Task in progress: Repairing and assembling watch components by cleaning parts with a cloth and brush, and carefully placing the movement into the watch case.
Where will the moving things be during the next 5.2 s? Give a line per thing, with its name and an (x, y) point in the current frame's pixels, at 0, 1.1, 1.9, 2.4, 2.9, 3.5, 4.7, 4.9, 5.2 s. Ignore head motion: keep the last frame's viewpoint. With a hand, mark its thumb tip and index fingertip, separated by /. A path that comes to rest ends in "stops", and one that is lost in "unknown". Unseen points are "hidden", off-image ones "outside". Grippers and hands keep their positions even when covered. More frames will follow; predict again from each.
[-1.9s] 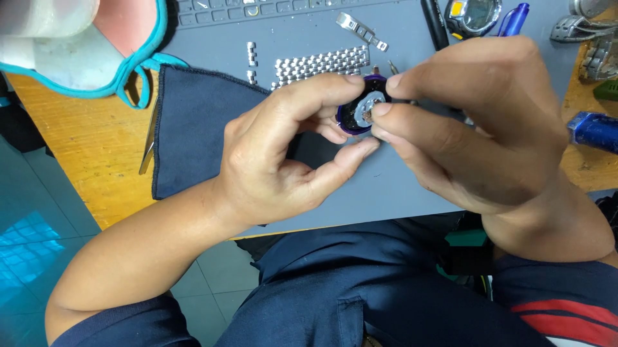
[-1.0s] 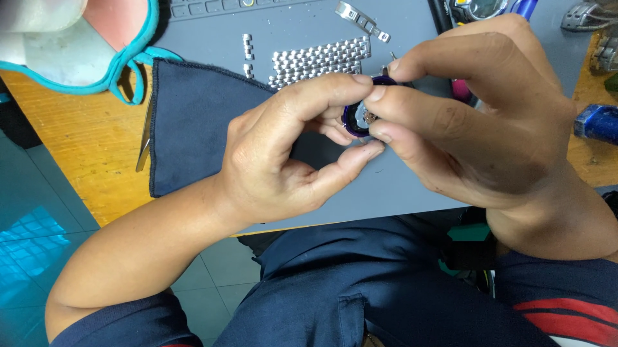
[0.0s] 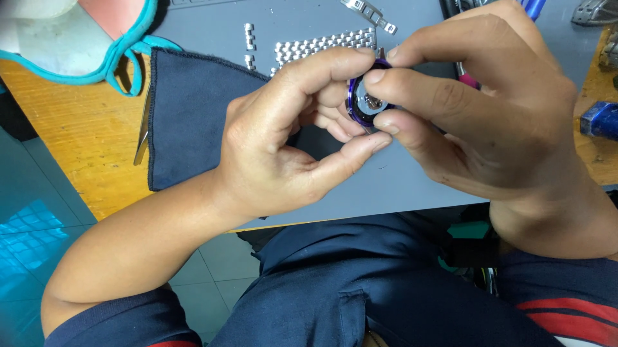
small gray watch movement: (370, 97) (379, 98) (379, 97) (377, 100) (376, 98) (379, 102) (377, 111) stops
left hand: (382, 132)/(357, 54) (383, 131)/(362, 55) (382, 132)/(358, 51) (381, 134)/(357, 54) (382, 131)/(364, 62) (374, 136)/(352, 76) (353, 122)/(353, 82) (354, 125)/(347, 87) (353, 130)/(345, 94)
right hand: (368, 110)/(369, 90) (372, 109)/(393, 73) (372, 106)/(395, 73) (369, 107)/(395, 73) (371, 105)/(393, 79) (378, 99)/(413, 100) (380, 106)/(403, 111) (377, 104)/(396, 106) (380, 102)/(395, 110)

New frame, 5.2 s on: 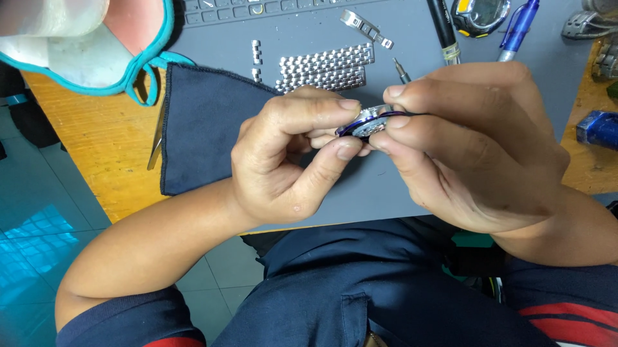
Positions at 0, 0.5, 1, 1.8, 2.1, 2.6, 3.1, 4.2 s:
left hand: (352, 143)/(343, 112) (356, 144)/(347, 119) (355, 143)/(344, 115) (355, 135)/(343, 101) (364, 134)/(360, 98) (364, 140)/(369, 103) (368, 143)/(359, 124) (368, 136)/(363, 104)
right hand: (378, 117)/(390, 127) (380, 122)/(394, 124) (380, 122)/(393, 125) (384, 122)/(396, 117) (384, 129)/(391, 90) (385, 134)/(384, 104) (387, 125)/(386, 99) (385, 124)/(381, 106)

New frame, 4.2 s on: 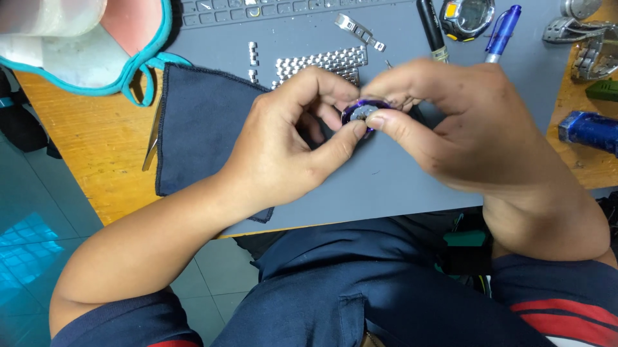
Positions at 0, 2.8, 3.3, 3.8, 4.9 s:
blue-purple round watch case: (367, 116) (337, 135) (338, 139) (334, 151) (334, 151)
small gray watch movement: (364, 115) hidden hidden hidden (323, 155)
left hand: (360, 131)/(354, 100) (329, 127)/(328, 120) (327, 124)/(324, 115) (338, 112)/(343, 93) (335, 101)/(324, 95)

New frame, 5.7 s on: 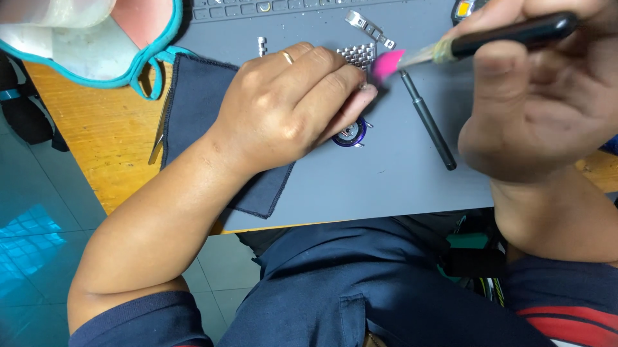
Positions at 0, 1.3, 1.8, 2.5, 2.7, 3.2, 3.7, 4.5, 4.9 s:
blue-purple round watch case: (349, 130) (349, 130) (349, 130) (349, 130) (349, 130) (349, 130) (349, 130) (357, 106) (364, 81)
small gray watch movement: (349, 130) (349, 130) (349, 130) (349, 130) (349, 130) (349, 130) (352, 121) (356, 108) (364, 84)
black-handled brush with pink bristles: (459, 48) (448, 42) (450, 48) (492, 48) (445, 16) hidden hidden (458, 77) hidden
tiny silver watch crown with stem: hidden hidden hidden hidden hidden (367, 100) (391, 83) (399, 82) (379, 90)
left hand: (367, 74)/(355, 69) (358, 86)/(365, 59) (358, 93)/(366, 72) (334, 56)/(342, 43) (340, 63)/(343, 54) (360, 100)/(368, 93) (349, 112)/(383, 74) (354, 118)/(361, 102) (365, 104)/(365, 69)
right hand: (489, 49)/(529, 1) (496, 41)/outside (502, 45)/outside (502, 14)/outside (447, 18)/(461, 30) (361, 97)/(375, 96) (399, 78)/(406, 76) (403, 82)/(413, 72) (384, 93)/(392, 84)

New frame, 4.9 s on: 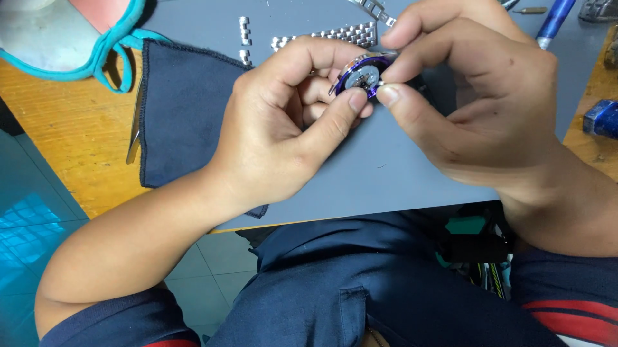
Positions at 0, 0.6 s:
blue-purple round watch case: (362, 77) (366, 89)
left hand: (364, 103)/(364, 61) (364, 103)/(367, 84)
right hand: (387, 87)/(396, 77) (381, 103)/(405, 80)

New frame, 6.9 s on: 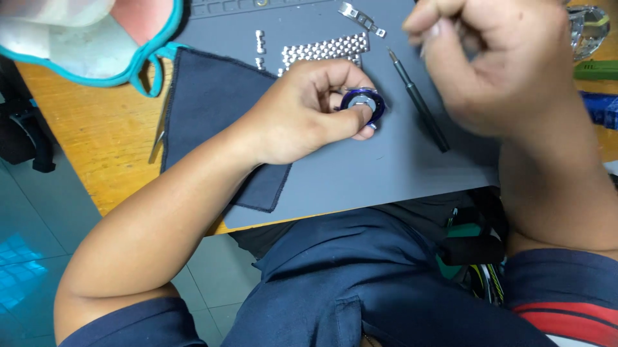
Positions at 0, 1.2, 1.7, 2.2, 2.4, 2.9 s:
blue-purple round watch case: (362, 106) (356, 99) (356, 97) (354, 97) (354, 96) (357, 93)
small gray watch movement: (362, 105) (356, 100) (356, 98) (354, 99) (355, 97) (357, 93)
left hand: (367, 116)/(374, 109) (361, 113)/(370, 100) (361, 112)/(367, 100) (360, 111)/(366, 99) (361, 110)/(367, 98) (362, 106)/(370, 92)
right hand: (429, 25)/(413, 26) (378, 92)/(382, 80) (374, 98)/(374, 82) (366, 103)/(372, 84) (364, 97)/(371, 84) (377, 87)/(384, 67)

